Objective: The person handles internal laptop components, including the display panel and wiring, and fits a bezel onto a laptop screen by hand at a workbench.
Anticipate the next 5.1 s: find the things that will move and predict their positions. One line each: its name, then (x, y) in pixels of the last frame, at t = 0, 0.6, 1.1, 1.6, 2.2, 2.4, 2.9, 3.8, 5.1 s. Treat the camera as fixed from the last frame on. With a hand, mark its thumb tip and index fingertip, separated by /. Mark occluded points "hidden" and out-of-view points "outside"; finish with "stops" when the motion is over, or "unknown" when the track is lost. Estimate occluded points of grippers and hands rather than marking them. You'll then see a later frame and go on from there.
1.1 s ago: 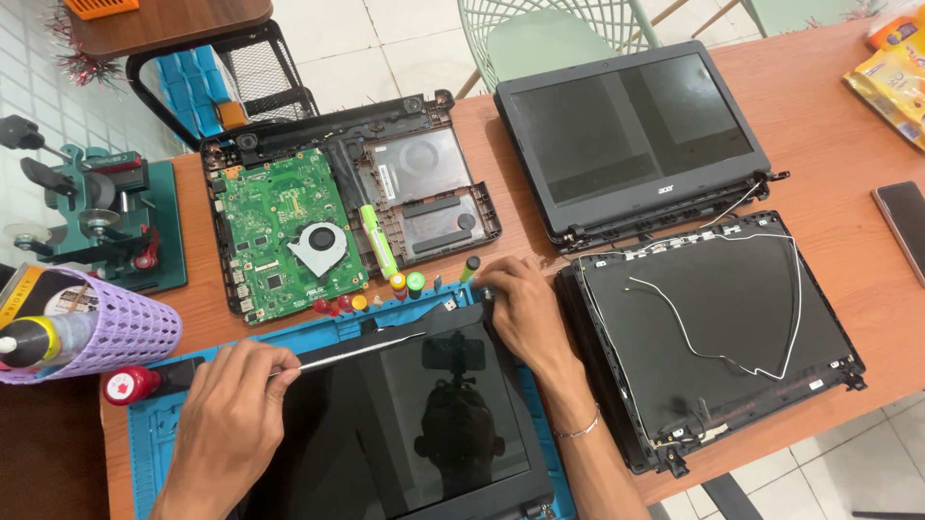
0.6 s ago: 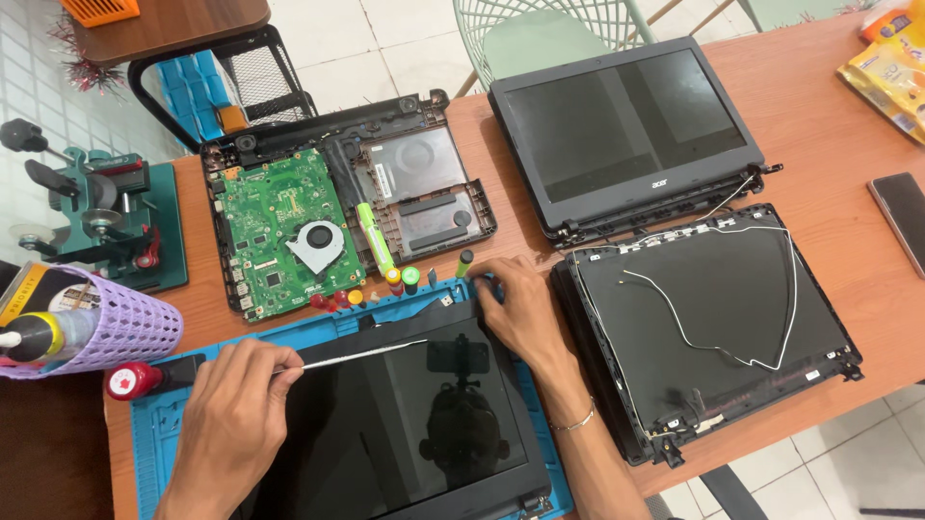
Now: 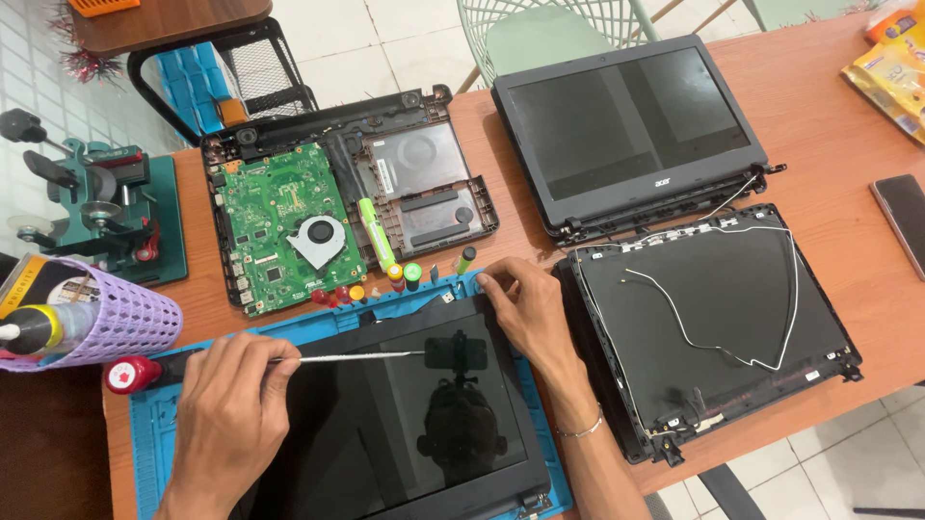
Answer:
thin metal pry tool: (348, 357) (399, 370) (425, 414) (395, 451) (434, 446) (451, 443) (474, 458) (453, 445) (320, 334)
left hand: (293, 359)/(285, 359) (346, 382)/(338, 386) (408, 434)/(401, 431) (374, 453)/(376, 454) (424, 451)/(421, 452) (441, 450)/(434, 454) (435, 491)/(448, 473) (445, 453)/(435, 454) (269, 346)/(266, 343)
right hand: (481, 281)/(487, 273) (485, 364)/(480, 353) (490, 390)/(491, 392) outside/(490, 463) (540, 453)/(530, 416) (540, 445)/(530, 410) (540, 443)/(531, 413) (541, 441)/(535, 409) (402, 324)/(398, 312)

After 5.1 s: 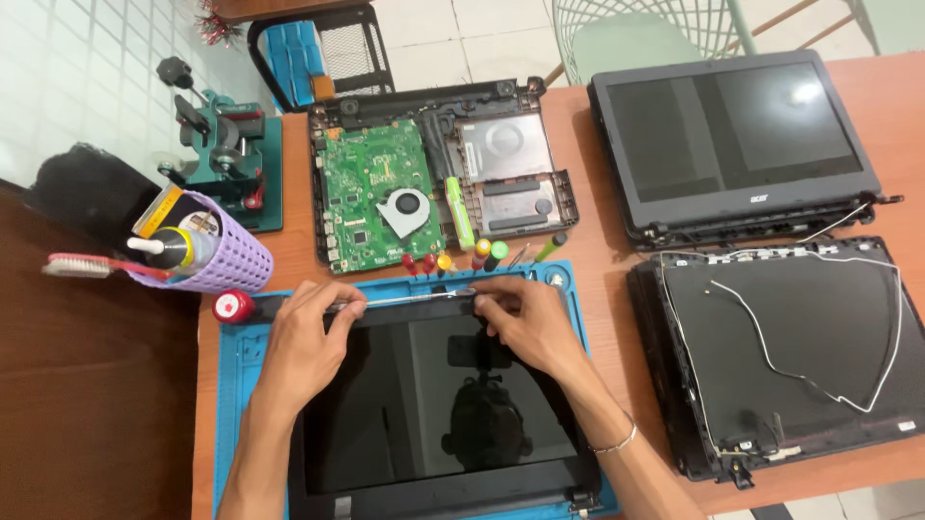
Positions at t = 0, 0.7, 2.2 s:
left hand: (359, 303)/(356, 300) (360, 293)/(356, 291) (302, 413)/(282, 404)
right hand: (481, 302)/(475, 291) (474, 307)/(471, 281) (568, 354)/(578, 324)

